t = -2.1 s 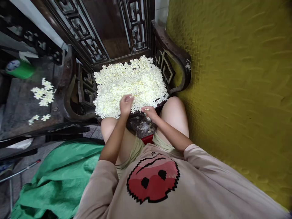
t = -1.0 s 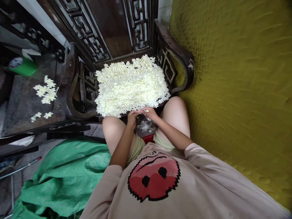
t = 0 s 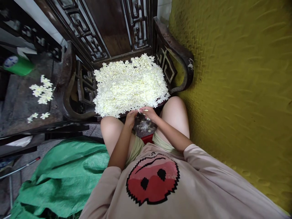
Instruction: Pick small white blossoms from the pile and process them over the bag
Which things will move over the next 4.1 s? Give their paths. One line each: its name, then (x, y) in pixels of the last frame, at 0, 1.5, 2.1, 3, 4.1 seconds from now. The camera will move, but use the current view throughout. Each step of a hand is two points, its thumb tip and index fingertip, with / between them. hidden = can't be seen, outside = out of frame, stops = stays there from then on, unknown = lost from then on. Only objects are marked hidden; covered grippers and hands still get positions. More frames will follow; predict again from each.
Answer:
small white blossom: (139, 111) (140, 111) (129, 105) hidden hidden
left hand: (138, 110)/(137, 113) (140, 109)/(138, 112) (128, 99)/(126, 104) (138, 111)/(139, 112) (139, 112)/(137, 114)
right hand: (139, 111)/(138, 111) (139, 110)/(140, 110) (142, 106)/(143, 107) (139, 109)/(139, 110) (138, 111)/(138, 110)

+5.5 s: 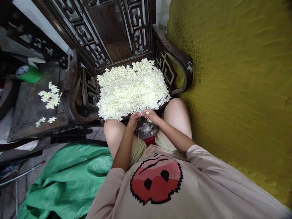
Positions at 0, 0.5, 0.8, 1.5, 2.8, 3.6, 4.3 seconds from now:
small white blossom: (141, 114) (128, 112) (129, 99) hidden hidden hidden hidden
left hand: (141, 112)/(138, 116) (128, 108)/(127, 113) (128, 96)/(127, 99) (141, 113)/(141, 113) (140, 112)/(137, 116) (140, 111)/(140, 115) (140, 111)/(140, 114)

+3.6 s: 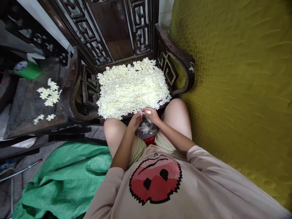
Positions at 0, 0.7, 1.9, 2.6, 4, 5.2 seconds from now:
small bunch of white blossoms: (149, 112) (148, 113) (149, 117) (150, 115) (153, 118) (149, 118)
left hand: (141, 110)/(140, 115) (140, 111)/(140, 113) (142, 112)/(141, 112) (140, 111)/(139, 110) (155, 124)/(154, 120) (150, 121)/(147, 122)
right hand: (141, 112)/(141, 111) (140, 113)/(140, 112) (144, 111)/(144, 112) (143, 110)/(145, 112) (151, 111)/(151, 114) (145, 111)/(147, 113)

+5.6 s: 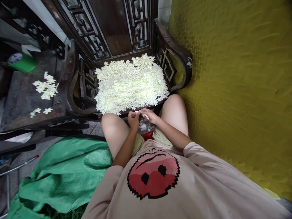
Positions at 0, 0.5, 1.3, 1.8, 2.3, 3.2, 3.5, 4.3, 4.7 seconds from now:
small bunch of white blossoms: (145, 116) (144, 117) (147, 110) (147, 111) (148, 111) (147, 110) (146, 111) (145, 116) (145, 115)

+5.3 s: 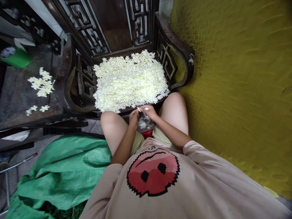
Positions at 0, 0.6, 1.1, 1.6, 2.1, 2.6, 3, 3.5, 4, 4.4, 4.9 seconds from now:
small bunch of white blossoms: (146, 109) (147, 109) (145, 111) (152, 105) (147, 110) (146, 110) (147, 108) (145, 111) (146, 110) (146, 109) (145, 114)
left hand: (139, 109)/(139, 111) (140, 109)/(139, 113) (137, 111)/(138, 112) (133, 108)/(133, 111) (132, 108)/(133, 110) unknown
right hand: (139, 109)/(139, 109) (140, 109)/(141, 111) (138, 110)/(139, 111) (144, 104)/(145, 106) (140, 110)/(140, 111) (140, 110)/(141, 111) (140, 109)/(141, 110) (137, 112)/(138, 111) (138, 110)/(138, 109) stops

